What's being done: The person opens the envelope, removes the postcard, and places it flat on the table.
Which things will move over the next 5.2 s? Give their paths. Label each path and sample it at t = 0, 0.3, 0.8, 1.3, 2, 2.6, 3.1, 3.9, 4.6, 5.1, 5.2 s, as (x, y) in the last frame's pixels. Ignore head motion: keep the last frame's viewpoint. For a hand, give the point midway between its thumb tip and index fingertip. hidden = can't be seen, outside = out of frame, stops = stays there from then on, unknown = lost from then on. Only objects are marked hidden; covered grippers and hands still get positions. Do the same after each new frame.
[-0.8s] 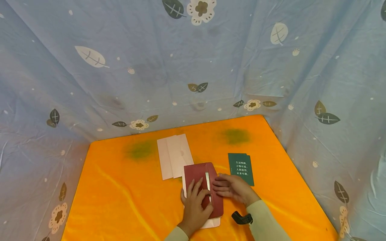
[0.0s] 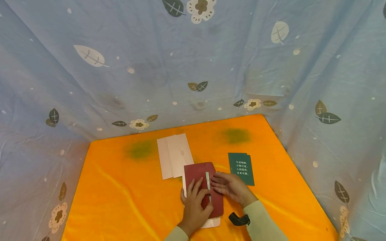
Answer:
right hand: (217, 174) (217, 174) (217, 172) (216, 172) (214, 173) (210, 179) (208, 181) (213, 179) (221, 174) (225, 173) (226, 172)

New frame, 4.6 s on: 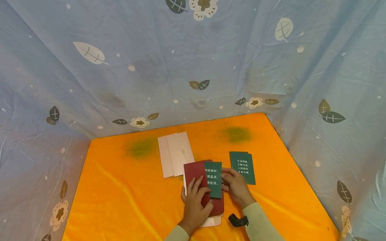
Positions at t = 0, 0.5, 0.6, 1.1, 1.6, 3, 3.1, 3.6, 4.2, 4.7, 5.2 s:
green postcard with white text: (212, 179) (215, 178) (216, 178) (220, 173) (222, 169) (233, 169) (235, 169) (241, 169) stops
right hand: (222, 173) (227, 172) (227, 171) (234, 168) (236, 164) (247, 164) (249, 164) (254, 163) (258, 163) (260, 164) (252, 167)

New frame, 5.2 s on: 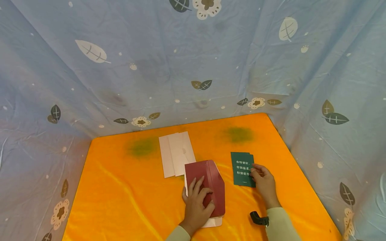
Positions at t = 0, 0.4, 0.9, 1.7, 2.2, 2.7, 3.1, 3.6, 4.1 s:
left hand: (214, 198) (214, 198) (214, 198) (214, 198) (206, 193) (188, 175) (169, 164) (165, 160) (172, 160)
right hand: (254, 167) (237, 174) (221, 188) unknown

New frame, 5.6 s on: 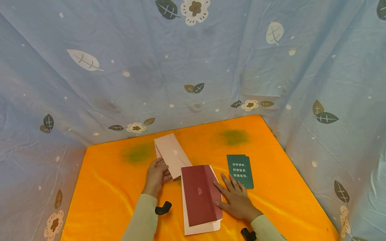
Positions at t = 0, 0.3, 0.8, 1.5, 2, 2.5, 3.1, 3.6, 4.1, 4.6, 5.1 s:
pale pink envelope: (173, 156) (166, 153) (164, 153) (175, 159) (185, 167) (192, 177) (197, 188) (198, 192) stops
left hand: (166, 162) (160, 161) (158, 162) (166, 167) (176, 175) (182, 184) (186, 194) (187, 197) (187, 196) (187, 190) (196, 199)

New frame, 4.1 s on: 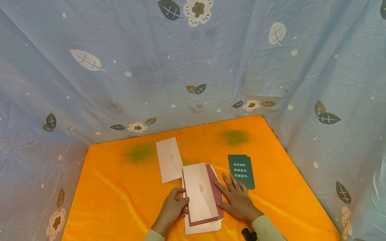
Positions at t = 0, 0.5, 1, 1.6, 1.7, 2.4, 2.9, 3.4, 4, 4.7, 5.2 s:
left hand: (189, 195) (188, 189) (197, 198) (199, 204) stops

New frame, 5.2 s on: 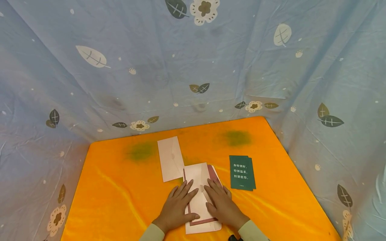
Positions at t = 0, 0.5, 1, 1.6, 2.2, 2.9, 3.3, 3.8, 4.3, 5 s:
right hand: (206, 196) (206, 196) (209, 194) (209, 194) (211, 193) (218, 192) stops

